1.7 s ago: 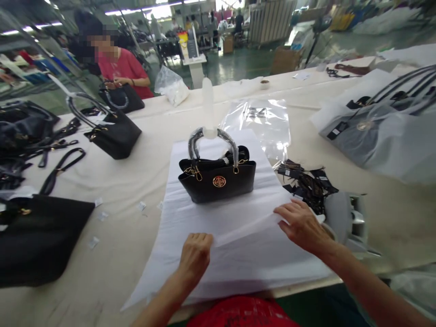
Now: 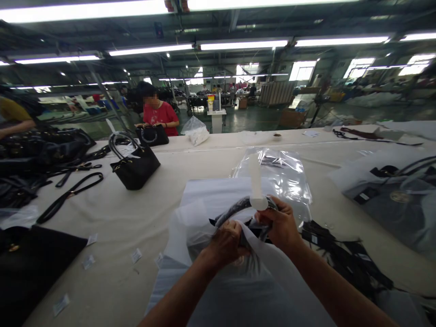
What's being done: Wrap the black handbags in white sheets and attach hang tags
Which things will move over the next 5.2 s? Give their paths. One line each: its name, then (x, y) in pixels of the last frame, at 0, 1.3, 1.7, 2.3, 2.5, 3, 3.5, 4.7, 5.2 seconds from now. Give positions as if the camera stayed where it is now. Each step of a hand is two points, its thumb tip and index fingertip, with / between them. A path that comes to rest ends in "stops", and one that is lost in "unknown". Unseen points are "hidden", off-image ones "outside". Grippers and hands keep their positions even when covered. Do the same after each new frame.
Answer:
black handbag with gold emblem: (238, 243) hidden hidden (247, 300) (248, 308) (247, 311) (242, 305) (217, 294) (229, 290)
white wrapping sheet: (235, 259) (235, 222) (235, 236) outside outside outside outside outside outside
right hand: (257, 205)/(265, 211) (236, 212)/(233, 200) (234, 206)/(232, 203) (247, 291)/(246, 293) (257, 315)/(246, 308) (262, 316)/(257, 318) (348, 291)/(337, 273) outside outside

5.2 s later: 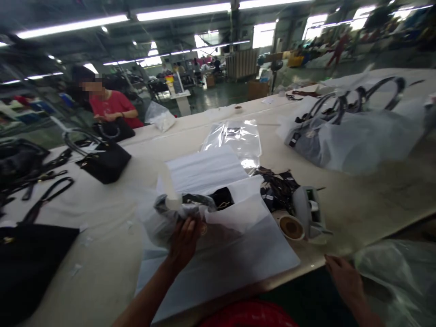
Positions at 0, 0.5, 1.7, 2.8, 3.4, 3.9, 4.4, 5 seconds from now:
black handbag with gold emblem: (194, 213) (195, 212) (191, 217) hidden hidden (186, 220) stops
white wrapping sheet: (204, 225) (196, 222) (191, 227) hidden hidden (184, 229) stops
black hang tag with cord: hidden hidden hidden (292, 182) (298, 171) (275, 197) (208, 238) (186, 259)
right hand: (319, 247)/(320, 253) (191, 222)/(195, 230) (262, 232)/(261, 235) (293, 184)/(288, 186) (296, 161)/(294, 166) (273, 193)/(274, 197) (202, 247)/(207, 246) (183, 258)/(188, 256)

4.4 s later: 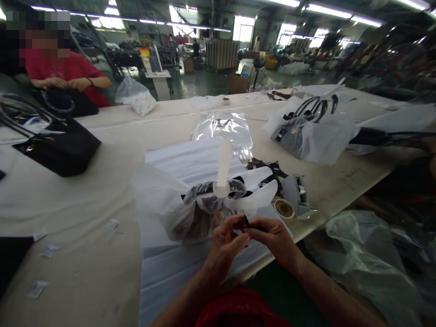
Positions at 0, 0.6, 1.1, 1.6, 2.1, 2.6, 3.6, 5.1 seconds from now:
white wrapping sheet: (203, 220) (203, 220) (203, 220) (200, 222) (214, 221) (192, 232) stops
black hang tag with cord: (245, 223) (223, 246) (212, 248) (214, 265) (213, 236) (192, 214) (207, 217) (227, 224)
left hand: (251, 236)/(248, 221) (221, 240)/(226, 240) (206, 251)/(212, 250) (192, 217)/(189, 197) (203, 240)/(208, 223) (176, 217)/(185, 210) (195, 207)/(200, 207) (184, 197)/(185, 199)
right hand: (244, 231)/(243, 231) (223, 245)/(222, 243) (217, 238)/(217, 243) (219, 242)/(221, 246) (210, 220)/(213, 222) (190, 210)/(190, 213) (198, 211)/(201, 216) (202, 210)/(205, 214)

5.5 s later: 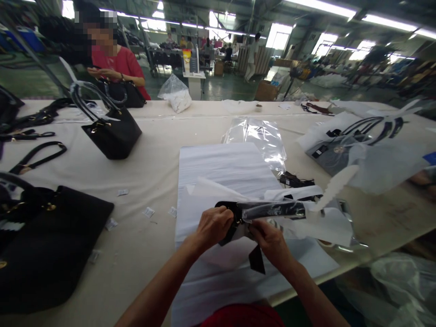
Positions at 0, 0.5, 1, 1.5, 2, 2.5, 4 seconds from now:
white wrapping sheet: (245, 243) (245, 243) (245, 243) (245, 243) (252, 252) (264, 241) (270, 237)
black hang tag with cord: (257, 259) (244, 263) (267, 253) (254, 233) (257, 237) (252, 263) (248, 230)
left hand: (232, 218)/(232, 223) (223, 218)/(223, 221) (222, 219)/(218, 229) (218, 218)/(218, 223) (243, 252)/(244, 256) (238, 250)/(241, 251) (243, 250)/(248, 248)
right hand: (252, 228)/(249, 228) (249, 237)/(245, 233) (256, 229)/(254, 222) (254, 230)/(241, 224) (260, 237)/(247, 228) (253, 266)/(247, 244) (248, 248)/(241, 234)

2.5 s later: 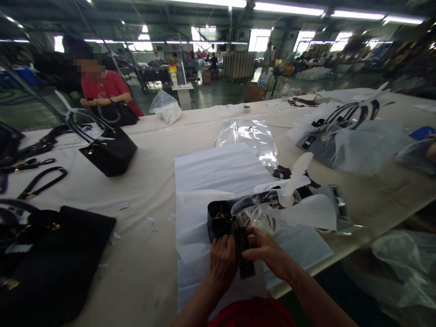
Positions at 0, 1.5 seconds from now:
black hang tag with cord: (244, 253) (239, 223)
right hand: (244, 255)/(239, 236) (239, 239)/(233, 228)

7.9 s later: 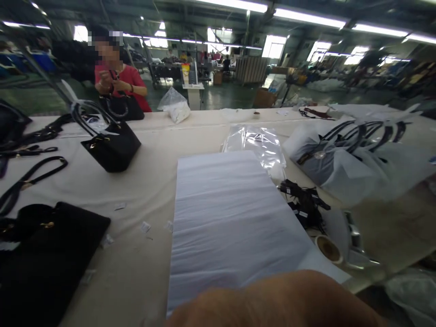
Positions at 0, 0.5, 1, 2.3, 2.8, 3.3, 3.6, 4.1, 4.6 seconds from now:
black handbag with gold emblem: (54, 262) (148, 236) (237, 211) (244, 199) (239, 198) stops
white wrapping sheet: (228, 223) (228, 223) (228, 223) (228, 223) (228, 223) (242, 248) (246, 252) (245, 223) (234, 203)

